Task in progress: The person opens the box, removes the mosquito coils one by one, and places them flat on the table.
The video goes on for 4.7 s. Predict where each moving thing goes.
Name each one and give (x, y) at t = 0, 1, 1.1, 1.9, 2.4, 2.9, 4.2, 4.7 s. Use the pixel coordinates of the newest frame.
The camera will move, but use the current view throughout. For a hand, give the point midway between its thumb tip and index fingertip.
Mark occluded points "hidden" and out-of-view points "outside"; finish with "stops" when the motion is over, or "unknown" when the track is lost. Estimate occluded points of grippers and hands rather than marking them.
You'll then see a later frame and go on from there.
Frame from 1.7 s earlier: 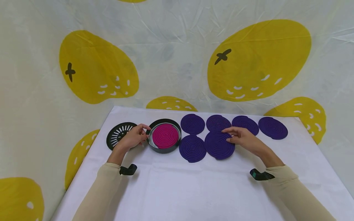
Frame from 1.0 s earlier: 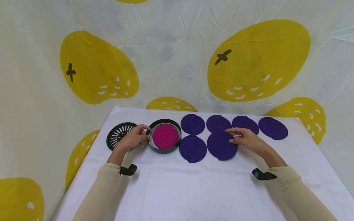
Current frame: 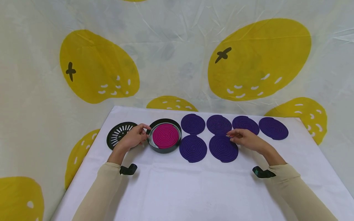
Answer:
right hand: (234, 138) (233, 138) (234, 137) (229, 135) (222, 131) (213, 130) (191, 128) (184, 128)

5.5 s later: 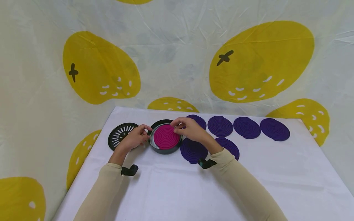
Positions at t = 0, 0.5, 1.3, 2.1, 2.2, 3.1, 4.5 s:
right hand: (176, 129) (171, 130) (167, 131) (167, 131) (167, 131) (169, 127) (171, 132)

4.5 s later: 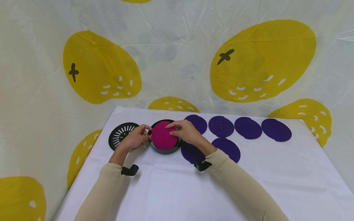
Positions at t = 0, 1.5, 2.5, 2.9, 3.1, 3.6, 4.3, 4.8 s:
pink mosquito coil: (164, 135) (175, 133) (196, 134) (203, 135) (207, 136) (217, 138) (229, 142) (237, 145)
right hand: (171, 132) (183, 127) (204, 128) (212, 130) (216, 131) (226, 133) (238, 136) (247, 139)

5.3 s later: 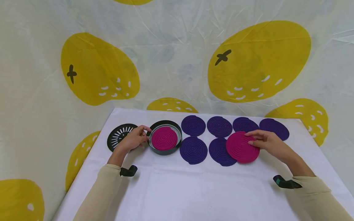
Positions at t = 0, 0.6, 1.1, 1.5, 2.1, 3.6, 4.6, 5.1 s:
pink mosquito coil: (243, 147) (251, 148) (255, 149) (255, 149) (256, 151) stops
right hand: (252, 140) (259, 140) (262, 140) (263, 139) (262, 142) (262, 141) (245, 130) (233, 128)

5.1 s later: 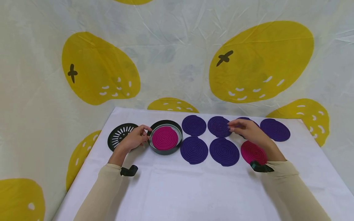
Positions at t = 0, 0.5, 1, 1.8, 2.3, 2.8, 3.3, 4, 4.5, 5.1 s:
right hand: (234, 128) (225, 127) (215, 128) (200, 128) (192, 130) (185, 130) (176, 131) (169, 132) (165, 133) (166, 134)

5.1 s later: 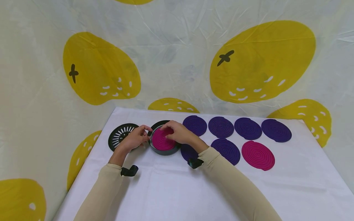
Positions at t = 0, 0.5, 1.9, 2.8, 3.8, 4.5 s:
pink mosquito coil: (164, 139) (164, 139) (165, 137) (166, 135) (182, 130) (194, 129)
right hand: (166, 134) (169, 133) (170, 134) (174, 132) (190, 126) (203, 126)

